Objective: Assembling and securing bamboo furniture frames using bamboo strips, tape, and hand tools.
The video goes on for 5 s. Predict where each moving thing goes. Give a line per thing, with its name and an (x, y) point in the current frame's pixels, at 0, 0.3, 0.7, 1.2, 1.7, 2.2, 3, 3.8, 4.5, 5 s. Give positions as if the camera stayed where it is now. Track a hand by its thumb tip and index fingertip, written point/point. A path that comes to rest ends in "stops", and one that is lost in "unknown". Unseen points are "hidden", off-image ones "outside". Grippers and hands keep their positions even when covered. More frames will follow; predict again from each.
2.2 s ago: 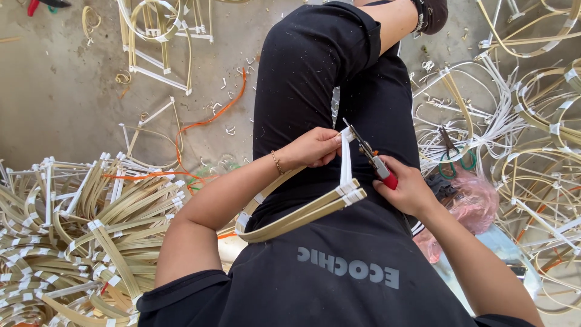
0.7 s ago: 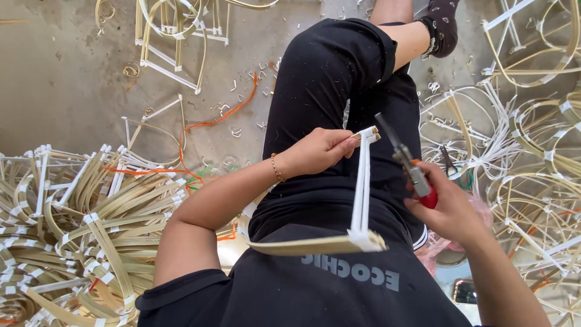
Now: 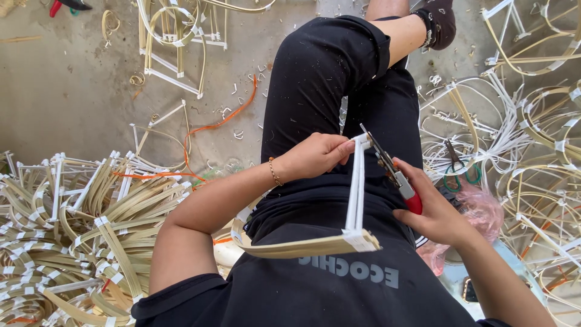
U-shaped bamboo frame with white crossbar: (309, 204) (315, 204) (308, 162) (389, 85) (495, 152) (349, 45) hidden outside outside hidden
U-shaped bamboo frame with white crossbar: hidden hidden hidden hidden hidden hidden (463, 116) (364, 128) (352, 136) (288, 116)
red-handled pruning shears: (398, 177) (391, 182) (424, 156) hidden hidden hidden hidden hidden hidden hidden
left hand: (355, 145)/(343, 162) (358, 153)/(345, 170) (339, 111)/(345, 118) (317, 21)/(331, 18) (384, 140)/(404, 100) (293, 48)/(303, 28) (271, 86)/(252, 51) (288, 81)/(296, 114) (275, 88)/(294, 120) (286, 61)/(293, 43)
right hand: (396, 216)/(395, 160) (384, 211)/(390, 167) (407, 184)/(404, 158) (425, 157)/(437, 143) (438, 134)/(450, 121) (540, 116)/(546, 99) (501, 142)/(495, 139) (435, 132)/(409, 122) (411, 176)/(400, 174) (434, 135)/(434, 121)

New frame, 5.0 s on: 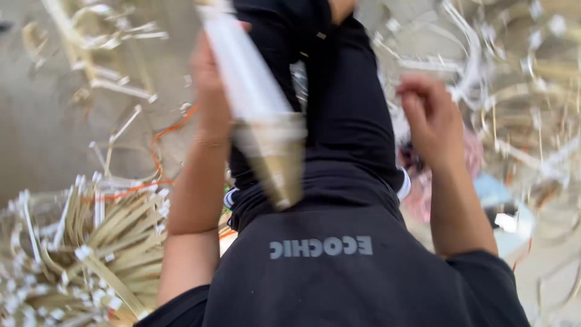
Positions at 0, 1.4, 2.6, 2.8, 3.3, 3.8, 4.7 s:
U-shaped bamboo frame with white crossbar: (254, 109) (285, 183) (290, 170) (277, 154) (299, 168) (290, 164) (308, 164)
red-handled pruning shears: hidden (394, 139) (365, 140) (385, 116) (374, 70) (376, 150) (370, 148)
left hand: (239, 51)/(241, 30) (329, 113)/(338, 101) (330, 116)/(341, 117) (310, 86)/(319, 76) (311, 110)/(322, 88) (316, 102)/(330, 98) (344, 112)/(363, 90)
right hand: (408, 100)/(406, 86) (379, 169)/(380, 134) (366, 169)/(366, 140) (370, 150)/(373, 127) (351, 115)/(350, 84) (385, 171)/(387, 131) (351, 107)/(368, 78)

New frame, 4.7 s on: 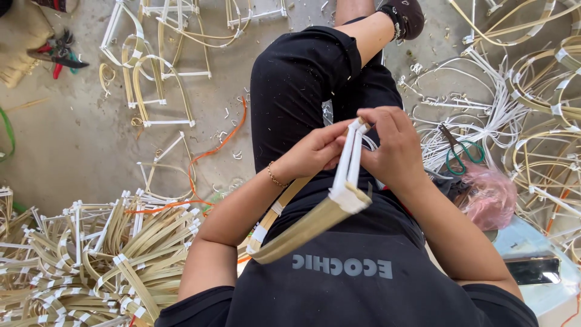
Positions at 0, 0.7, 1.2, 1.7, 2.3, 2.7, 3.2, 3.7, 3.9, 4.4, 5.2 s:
U-shaped bamboo frame with white crossbar: (313, 191) (355, 95) (447, 127) (366, 74) (315, 75) (336, 81) (325, 66) (342, 65) (339, 64) (340, 63) (324, 113)
dark gray cloth: (451, 189) (451, 189) (451, 189) (451, 189) (437, 178) (481, 116) (312, 74) (311, 98) (332, 40) (312, 106) (339, 76)
left hand: (347, 141)/(364, 120) (282, 50)/(283, 31) (325, 140)/(326, 108) (286, 84)/(277, 51) (295, 112)/(305, 101) (309, 120)/(320, 107) (301, 130)/(309, 106) (302, 128)/(310, 106) (304, 134)/(313, 108) (304, 134)/(312, 109) (335, 166)/(337, 150)
right hand: (352, 137)/(365, 111) (362, 168)/(365, 136) (417, 126)/(414, 103) (503, 114)/(521, 95) (433, 176)/(454, 175) (486, 111)/(503, 98) (306, 78)/(320, 71) (304, 105)/(315, 93) (322, 49)/(335, 43) (301, 113)/(310, 109) (343, 77)/(335, 81)

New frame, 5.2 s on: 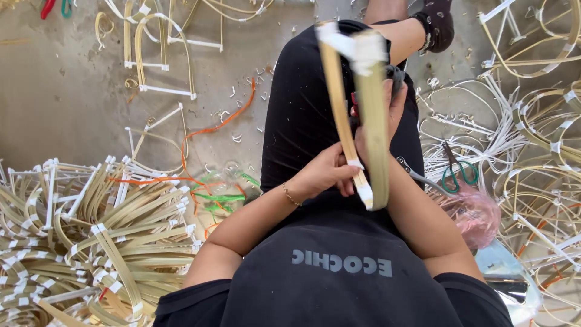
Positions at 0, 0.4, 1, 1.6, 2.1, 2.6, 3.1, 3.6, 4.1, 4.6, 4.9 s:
U-shaped bamboo frame with white crossbar: (359, 114) (403, 119) (394, 84) (371, 81) (378, 81) (380, 80) (388, 81) (360, 77) (376, 75) (371, 69) (340, 75)
dark gray cloth: (390, 80) (349, 122) (383, 61) (360, 73) (404, 47) (337, 105) (359, 82) (391, 71) (336, 103) (329, 119) (363, 99)
left hand: (358, 168)/(360, 153) (333, 143)/(338, 140) (326, 143)/(342, 125) (325, 138)/(340, 120) (325, 139)/(342, 124) (327, 137)/(340, 116) (328, 137)/(339, 120) (328, 136)/(341, 122) (328, 131)/(340, 115) (331, 131)/(340, 122) (326, 129)/(332, 127)
right hand: (391, 82)/(381, 84) (341, 121)/(342, 110) (370, 60)/(380, 51) (359, 78)/(372, 60) (389, 54)/(425, 25) (330, 105)/(346, 76) (347, 89)/(369, 56) (376, 69)/(406, 43) (332, 110)/(338, 98) (331, 123)/(331, 108) (355, 93)/(361, 87)

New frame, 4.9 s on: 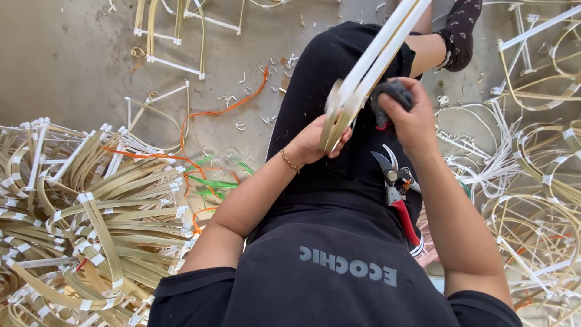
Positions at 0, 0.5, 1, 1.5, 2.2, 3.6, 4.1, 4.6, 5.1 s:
U-shaped bamboo frame with white crossbar: (368, 73) (313, 89) (355, 136) (398, 148) (384, 124) (379, 138) (374, 135) (381, 149) (319, 159)
dark gray cloth: (390, 100) (384, 110) (376, 110) (367, 110) (387, 94) hidden hidden hidden (443, 216)
left hand: (344, 125)/(350, 125) (348, 133)/(361, 105) (349, 133)/(359, 119) (350, 127)/(360, 110) (352, 125)/(362, 112) (341, 95)/(345, 66) (333, 91)/(340, 70) (348, 165)/(352, 138) (392, 134)/(413, 118)
right hand: (384, 92)/(390, 87) (375, 108)/(382, 96) (378, 100)/(379, 96) (351, 114)/(360, 109) (380, 100)/(395, 99) (405, 155)/(399, 150) (385, 179)/(387, 166) (419, 148)/(410, 142) (360, 153)/(356, 151)

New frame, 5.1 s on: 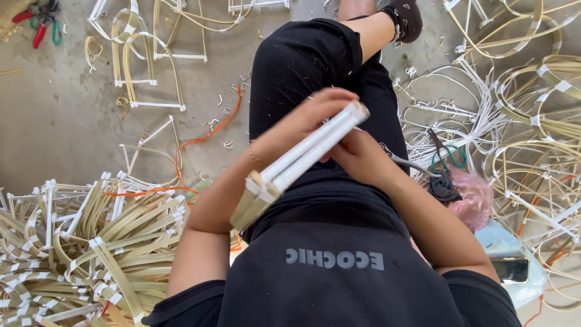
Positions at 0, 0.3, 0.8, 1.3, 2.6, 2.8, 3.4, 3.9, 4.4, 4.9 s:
U-shaped bamboo frame with white crossbar: (295, 163) (261, 164) (256, 200) (242, 178) (78, 51) stops
U-shaped bamboo frame with white crossbar: (495, 23) (495, 23) (495, 23) (495, 23) (495, 23) (495, 23) (495, 23) (430, 71) (473, 85) (455, 85)
red-handled pruning shears: (395, 161) (379, 169) (450, 154) (382, 131) (416, 172) (423, 159) (419, 150) (419, 150) hidden hidden
left hand: (341, 121)/(356, 101) (322, 118)/(329, 127) (331, 168)/(327, 190) (298, 137)/(304, 149) (306, 59)/(291, 34) (307, 61)/(292, 36) (305, 69)/(292, 41) (303, 60)/(288, 34) (324, 71)/(312, 34) (306, 113)/(304, 90)
right hand: (327, 147)/(324, 146) (383, 202)/(400, 149) (413, 162)/(420, 153) (377, 151)/(380, 131) (408, 177)/(418, 180) (410, 169)/(431, 166) (434, 70)/(441, 63) (412, 101)/(426, 94) (471, 105)/(462, 103) (527, 142)/(488, 142)

